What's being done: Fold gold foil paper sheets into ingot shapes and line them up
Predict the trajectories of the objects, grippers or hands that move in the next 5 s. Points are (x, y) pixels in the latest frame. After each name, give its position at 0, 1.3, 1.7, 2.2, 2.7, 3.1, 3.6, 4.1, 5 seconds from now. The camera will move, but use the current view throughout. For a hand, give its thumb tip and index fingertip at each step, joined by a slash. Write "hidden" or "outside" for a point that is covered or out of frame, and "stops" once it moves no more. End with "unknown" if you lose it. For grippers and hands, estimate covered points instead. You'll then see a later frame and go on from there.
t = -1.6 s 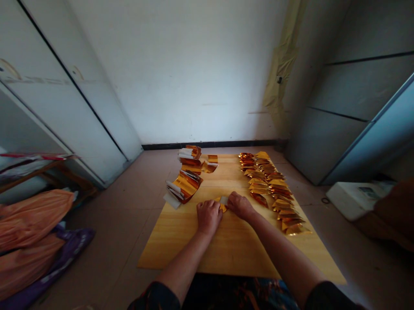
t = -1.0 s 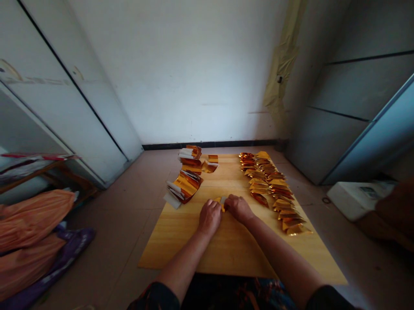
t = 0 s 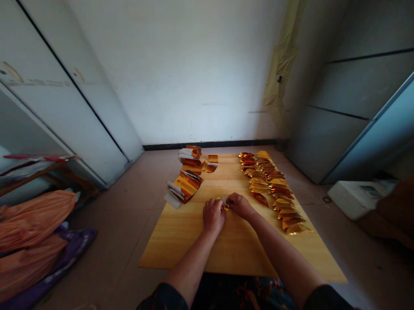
right hand: (229, 204)/(227, 205) (230, 214)/(227, 212) (231, 210)/(230, 211) (228, 206)/(226, 209) (229, 206)/(226, 209) (227, 208)/(225, 209) (226, 205)/(226, 204) (224, 206)/(225, 206) (228, 203)/(227, 201)

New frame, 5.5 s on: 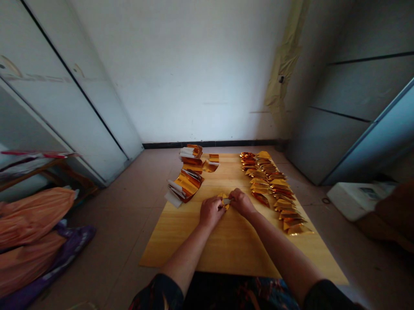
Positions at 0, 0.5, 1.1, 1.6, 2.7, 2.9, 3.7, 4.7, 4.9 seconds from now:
left hand: (224, 208)/(224, 208) (221, 211)/(226, 208) (224, 206)/(223, 208) (219, 205)/(225, 200) (218, 199)/(220, 201) (218, 200)/(222, 202) stops
right hand: (232, 201)/(229, 201) (230, 208)/(230, 210) (230, 208)/(231, 207) (234, 204)/(232, 205) (236, 200)/(234, 200) (234, 201)/(234, 201) (231, 201)/(232, 203) stops

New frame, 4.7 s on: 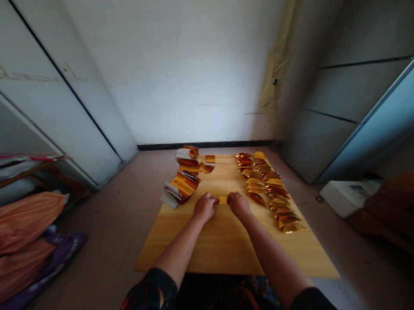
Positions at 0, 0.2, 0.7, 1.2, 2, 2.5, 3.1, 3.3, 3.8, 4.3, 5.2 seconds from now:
gold foil paper being shaped into an ingot: (223, 200) (222, 200) (222, 199) (222, 200) (223, 201) (223, 199) (223, 199) (222, 198) (228, 203) (236, 205) (241, 206)
left hand: (214, 203)/(219, 201) (217, 203)/(220, 200) (217, 201)/(218, 201) (215, 199)/(215, 201) (218, 199)/(216, 200) (219, 200)/(219, 196) (218, 202)/(222, 195) (220, 202)/(220, 194) (219, 204)/(221, 204) (224, 205)/(227, 206) (227, 207)/(230, 209)
right hand: (232, 200)/(229, 202) (230, 201)/(228, 204) (228, 201)/(228, 204) (230, 200)/(228, 202) (229, 201)/(229, 203) (230, 199)/(228, 202) (230, 199)/(227, 201) (230, 199)/(228, 201) (236, 203)/(236, 205) (262, 202)/(261, 203) (265, 196)/(265, 198)

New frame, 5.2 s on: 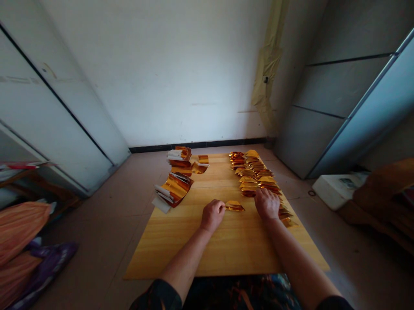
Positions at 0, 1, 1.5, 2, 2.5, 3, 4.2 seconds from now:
gold foil paper being shaped into an ingot: (234, 206) (251, 199) (254, 197) (254, 196) (251, 197) stops
left hand: (221, 207)/(224, 208) (239, 201)/(241, 203) (241, 198)/(243, 201) (242, 199)/(243, 198) (232, 204)/(235, 202) (187, 193)/(183, 191) unknown
right hand: (258, 194)/(258, 196) (268, 193)/(268, 196) (251, 220)/(249, 226) (248, 222)/(246, 227) (247, 223)/(245, 228) (226, 215)/(226, 221) (215, 217)/(216, 220)

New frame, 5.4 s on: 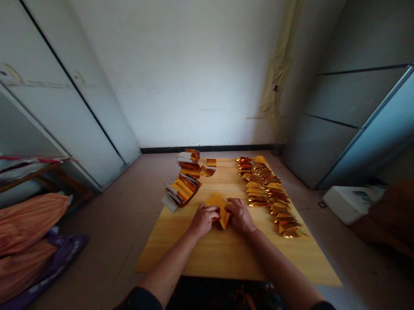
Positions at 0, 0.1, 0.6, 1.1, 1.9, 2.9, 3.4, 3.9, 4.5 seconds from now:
left hand: (213, 216)/(221, 220) (210, 216)/(219, 219) (207, 212)/(211, 210) (209, 202)/(209, 199) (212, 214)/(220, 208) (214, 207)/(215, 209) (212, 208)/(214, 194) (208, 207)/(212, 196) (209, 206)/(213, 198)
right hand: (233, 213)/(224, 207) (231, 216)/(225, 215) (227, 216)/(226, 217) (229, 195)/(228, 190) (225, 207)/(224, 203) (227, 206)/(226, 204) (224, 200)/(227, 202) stops

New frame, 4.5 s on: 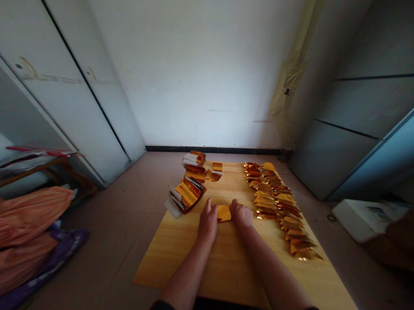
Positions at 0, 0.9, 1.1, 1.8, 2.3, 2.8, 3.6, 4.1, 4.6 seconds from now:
right hand: (232, 206)/(234, 207) (232, 206)/(233, 208) (226, 214)/(231, 208) (229, 214)/(232, 210) (234, 207)/(234, 210) (234, 207)/(234, 209) (232, 205)/(235, 207) (231, 205)/(235, 208) (225, 212)/(234, 204)

